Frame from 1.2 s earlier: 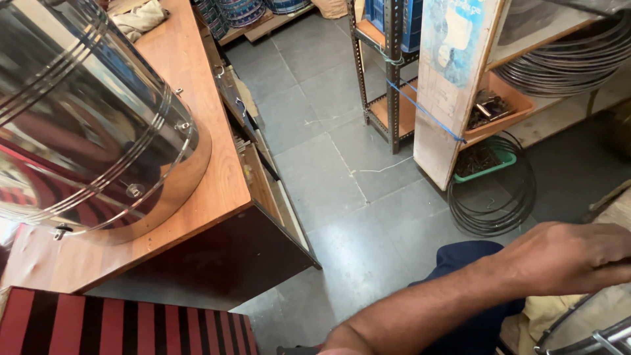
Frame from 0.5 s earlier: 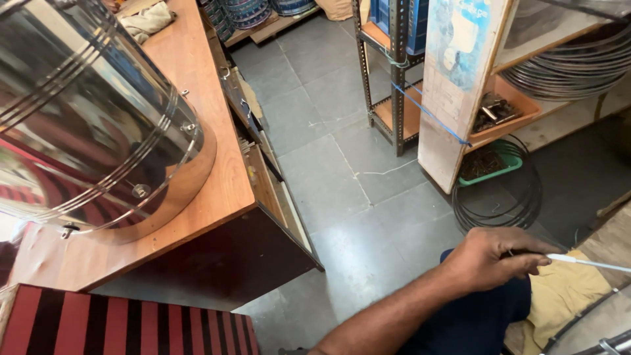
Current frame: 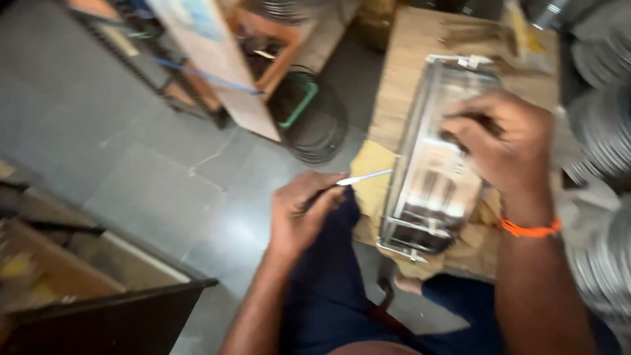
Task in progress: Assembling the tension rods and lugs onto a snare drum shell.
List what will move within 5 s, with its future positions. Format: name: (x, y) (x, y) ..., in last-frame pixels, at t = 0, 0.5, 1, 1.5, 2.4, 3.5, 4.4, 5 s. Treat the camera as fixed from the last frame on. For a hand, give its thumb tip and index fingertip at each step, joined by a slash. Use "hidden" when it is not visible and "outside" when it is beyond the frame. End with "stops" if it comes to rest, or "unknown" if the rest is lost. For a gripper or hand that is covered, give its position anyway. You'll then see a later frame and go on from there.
silver hooked tension rod: (363, 177) (414, 165) (428, 164) (437, 165) (434, 156) (436, 160) (431, 162) (434, 166)
small silver nut: hidden hidden hidden hidden (502, 172) (473, 168) (469, 169) (469, 175)
left hand: (339, 189)/(342, 176) (377, 167)/(383, 152) (392, 167)/(403, 151) (397, 176)/(410, 149) (407, 176)/(398, 136) (407, 177)/(399, 138) (402, 180)/(395, 141) (403, 183)/(398, 145)
right hand: (453, 118)/(453, 115) (454, 123)/(456, 116) (445, 126)/(451, 119) (443, 124)/(450, 114) (507, 171)/(518, 161) (466, 174)/(484, 160) (508, 191)/(475, 168) (501, 193)/(481, 177)

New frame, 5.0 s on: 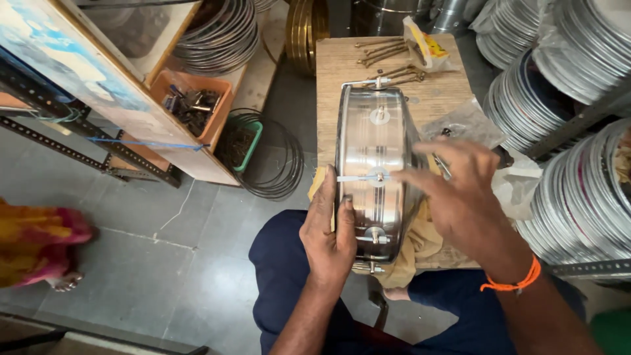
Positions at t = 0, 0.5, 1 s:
right hand: (425, 184)/(401, 176) (434, 178)/(406, 167) (440, 182)/(400, 167)

